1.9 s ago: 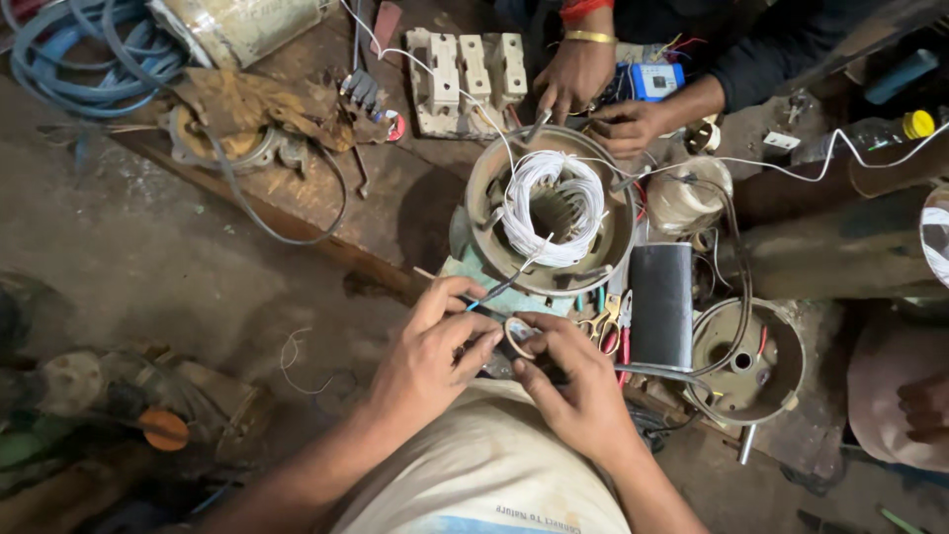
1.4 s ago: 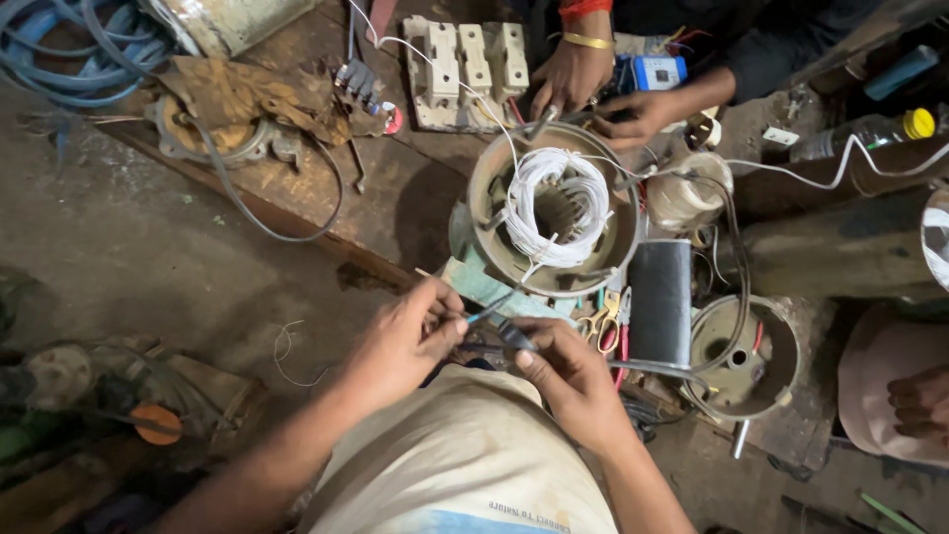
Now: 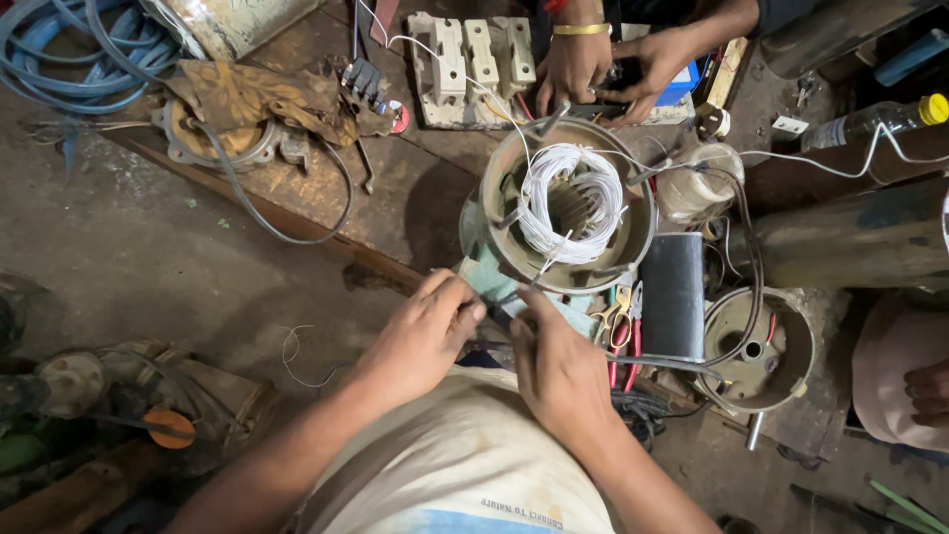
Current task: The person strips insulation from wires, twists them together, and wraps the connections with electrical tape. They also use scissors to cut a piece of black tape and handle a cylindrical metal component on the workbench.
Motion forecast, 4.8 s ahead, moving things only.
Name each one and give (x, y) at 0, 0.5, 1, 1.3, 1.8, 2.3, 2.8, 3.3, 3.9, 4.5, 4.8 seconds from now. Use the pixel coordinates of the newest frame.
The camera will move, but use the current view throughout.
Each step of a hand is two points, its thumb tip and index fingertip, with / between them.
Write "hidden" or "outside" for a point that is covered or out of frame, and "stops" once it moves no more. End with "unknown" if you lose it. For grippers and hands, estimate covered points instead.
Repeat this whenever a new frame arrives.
black electrical tape roll: (512, 309) (481, 273) (519, 274) (487, 272) (488, 268) (511, 267) (517, 317) (500, 256) (539, 273) (524, 299) (535, 262)
black cable with red, yellow and blue cores: (703, 366) (717, 365) (748, 376) (746, 375) (746, 364) (743, 363) (754, 368) (750, 369) (754, 372) (757, 369) (762, 367)
left hand: (485, 308)/(472, 303) (496, 283)/(474, 305) (507, 313)/(490, 296) (496, 274)/(483, 301) (499, 285)/(486, 288) (505, 294)/(484, 295) (516, 289)/(494, 289) (516, 274)/(499, 285) (523, 295)/(509, 284) (528, 276)/(506, 272) (538, 296)/(519, 281)
right hand: (517, 328)/(535, 281) (523, 320)/(524, 289) (547, 274)/(540, 297) (533, 309)/(517, 290) (510, 312)/(504, 300) (545, 293)/(517, 274) (538, 302)/(538, 316) (547, 299)/(530, 277) (569, 261)/(561, 284) (546, 292)/(538, 310) (574, 268)/(550, 269)

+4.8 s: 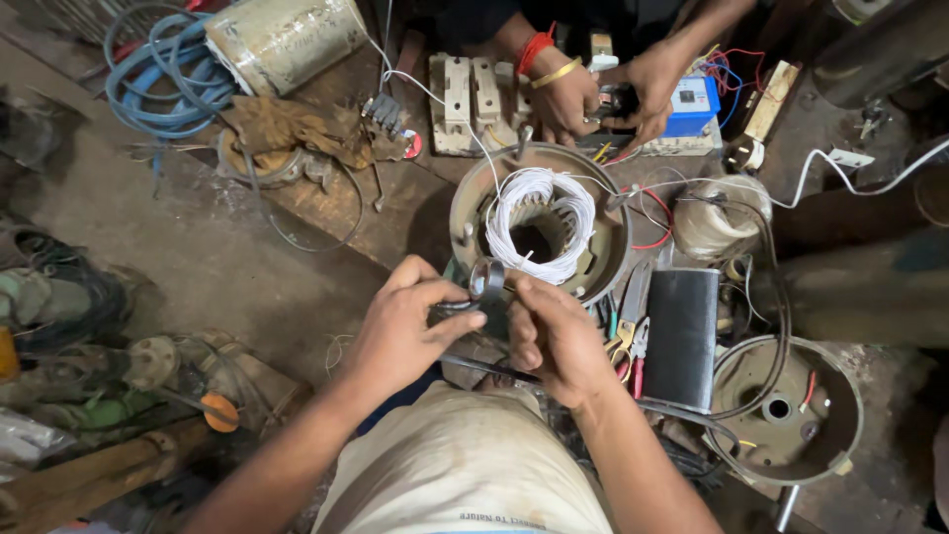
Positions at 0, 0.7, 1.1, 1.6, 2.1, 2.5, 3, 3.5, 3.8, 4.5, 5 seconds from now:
black electrical tape roll: (488, 280) (491, 313) (476, 282) (488, 297) (499, 289) (480, 282) (486, 303) (482, 314) (494, 315) (600, 413) (535, 429)
black cable with red, yellow and blue cores: (715, 415) (725, 422) (724, 427) (731, 429) (720, 425) (719, 430) (729, 436) (723, 433) (724, 433) (713, 441) (714, 445)
left hand: (479, 313)/(465, 296) (473, 291)/(466, 281) (490, 298)/(474, 294) (489, 272)/(466, 280) (475, 309)/(470, 297) (478, 310)/(477, 289) (474, 315)/(484, 278) (479, 290)/(471, 290) (484, 284)/(470, 278) (492, 282)/(488, 296) (493, 299)/(481, 297)
right hand: (526, 289)/(505, 289) (514, 298)/(504, 322) (508, 296)/(501, 278) (484, 311)/(474, 313) (527, 284)/(516, 288) (497, 270)/(507, 264) (496, 310)/(489, 300) (496, 305)/(482, 313) (504, 300)/(487, 305) (539, 381)/(510, 404) (540, 423)/(518, 417)

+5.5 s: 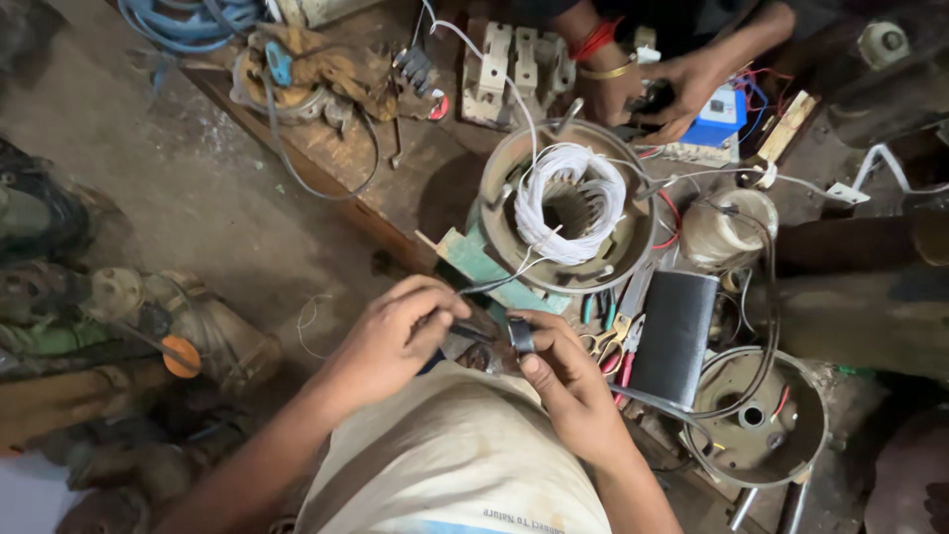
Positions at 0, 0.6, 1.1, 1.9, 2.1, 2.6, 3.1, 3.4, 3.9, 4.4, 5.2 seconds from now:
black electrical tape roll: (520, 337) (465, 324) (459, 316) (445, 246) (446, 263) (452, 247) (484, 249) (462, 272) (484, 248) (488, 302) (501, 289)
black cable with red, yellow and blue cores: (697, 417) (659, 390) (652, 388) (647, 383) (647, 389) (661, 398) (684, 402) (694, 409) (702, 415) (701, 400) (710, 409)
left hand: (445, 320)/(456, 307) (445, 312)/(442, 300) (436, 308)/(453, 274) (446, 266)/(452, 273) (436, 286)/(442, 278) (463, 261)/(453, 290) (460, 286)/(453, 275) (475, 261)/(466, 284) (479, 273)/(459, 277) (471, 276)/(458, 276) (488, 264)/(472, 264)
right hand: (521, 360)/(515, 360) (464, 354)/(475, 342) (461, 327)/(469, 318) (466, 300)/(501, 253) (464, 304)/(481, 253) (487, 295)/(507, 288) (512, 275)/(525, 272) (489, 310)/(507, 303) (514, 274)/(522, 263) (511, 290)/(531, 283) (521, 280)/(536, 275)

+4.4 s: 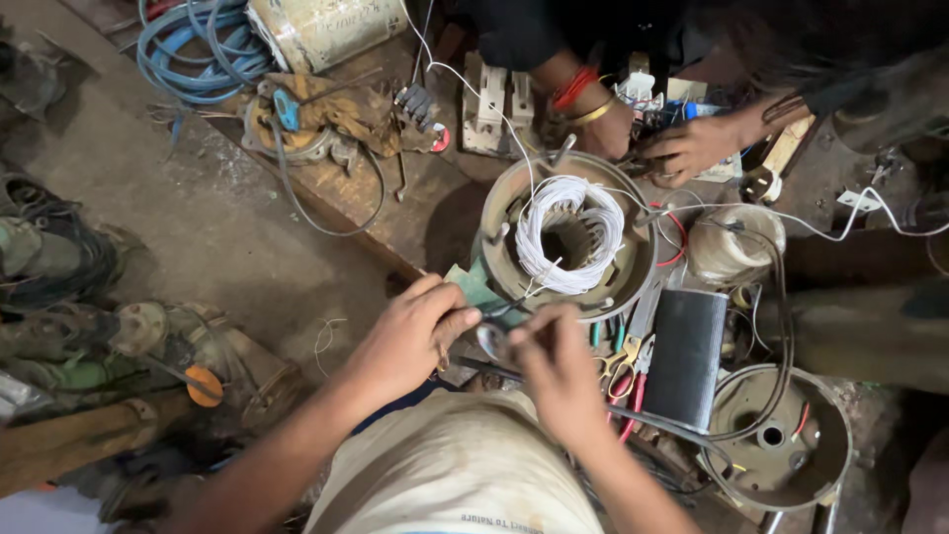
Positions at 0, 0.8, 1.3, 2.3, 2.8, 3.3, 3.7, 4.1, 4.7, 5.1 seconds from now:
black electrical tape roll: (495, 340) (508, 326) (499, 304) (504, 280) (527, 307) (522, 291) (525, 290) (519, 301) (534, 309) (513, 303)
black cable with red, yellow and blue cores: (712, 438) (722, 445) (722, 443) (732, 452) (737, 452) (734, 452) (750, 454) (750, 445) (737, 447) (738, 457)
left hand: (476, 317)/(464, 316) (492, 304)/(478, 303) (508, 284)/(488, 319) (518, 287)/(496, 294) (509, 326)/(502, 310) (526, 279)/(510, 290) (527, 282)/(516, 270) (508, 283)/(506, 273) (492, 315)/(520, 277) (505, 284)/(507, 273)
right hand: (517, 327)/(537, 319) (526, 317)/(541, 310) (520, 334)/(535, 326) (506, 322)/(525, 317) (556, 301)/(557, 284) (518, 328)/(532, 313) (523, 306)/(539, 299) (537, 298)/(547, 300) (542, 301)/(548, 282) (532, 293)/(508, 293)

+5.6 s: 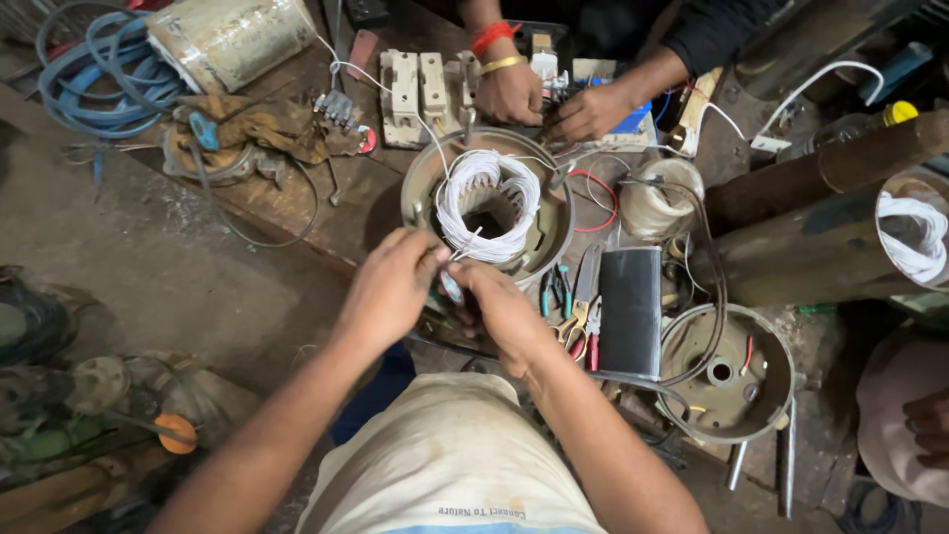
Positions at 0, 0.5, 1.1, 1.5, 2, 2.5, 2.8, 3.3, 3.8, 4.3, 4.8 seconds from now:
black electrical tape roll: (452, 288) (414, 527) (575, 303) hidden hidden hidden hidden hidden hidden hidden hidden
black cable with red, yellow and blue cores: (664, 384) (665, 388) (662, 387) (629, 371) (584, 373) (588, 377) (588, 382) (594, 393) (587, 387) (608, 390) (610, 389)
long white lead wire: (389, 90) (389, 90) (389, 90) (389, 90) (389, 90) (389, 90) (389, 90) (389, 90) (389, 90) (343, 51) (247, 32)
left hand: (440, 251)/(434, 245) (452, 257)/(440, 269) (404, 275)/(397, 272) (368, 321)/(380, 314) (405, 286)/(429, 279) (432, 272)/(447, 276) (419, 299)/(444, 299) (386, 364)/(397, 359) (392, 351)/(402, 348) (424, 104)/(447, 127) outside
right hand: (459, 273)/(449, 285) outside/(433, 520) (569, 272)/(556, 278) (570, 330)/(575, 344) (362, 383)/(373, 372) (381, 430)/(417, 404) (378, 436)/(402, 409) (386, 439)/(394, 435) (402, 408)/(407, 392) (409, 407)/(411, 406) (422, 418)/(426, 412)

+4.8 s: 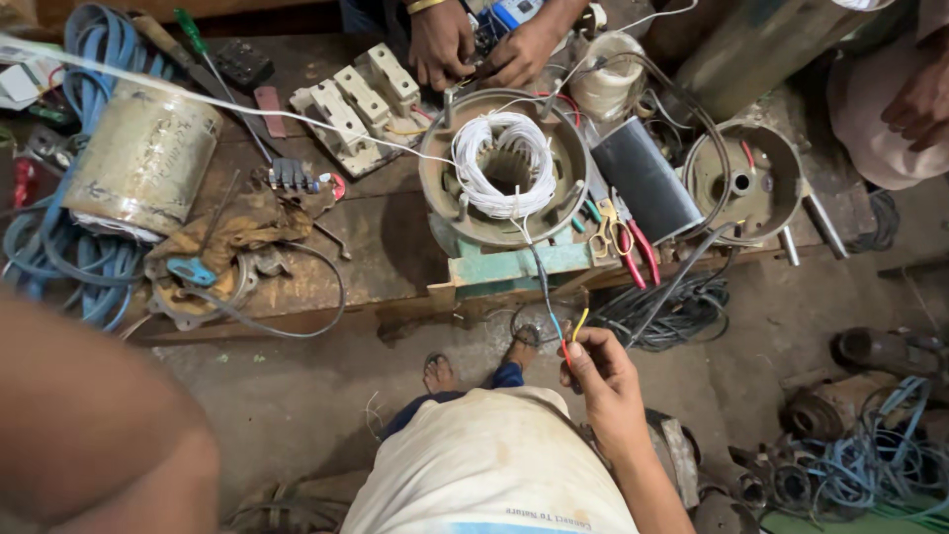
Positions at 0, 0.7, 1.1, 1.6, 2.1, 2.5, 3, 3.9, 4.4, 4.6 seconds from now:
long white lead wire: (259, 111) (302, 113) (675, 331) (557, 306) (543, 308) (543, 302) (538, 352) (550, 300) (569, 295) (579, 295)
left hand: outside/(27, 69) (447, 152)/(434, 112) (505, 186)/(537, 185) (523, 222)/(515, 212) (515, 240)/(515, 235) (517, 258)/(525, 241) (520, 290)/(558, 266) (530, 320)/(549, 284) (559, 305)/(565, 282) (554, 269)/(553, 249)
right hand: (572, 351)/(569, 346) (565, 348)/(562, 343) (556, 351)/(555, 332) (549, 340)/(550, 323) (532, 329)/(531, 315) (543, 320)/(544, 307) (539, 314)/(541, 306) (550, 306)/(549, 304) (576, 303)/(580, 302) (598, 333)/(602, 327)

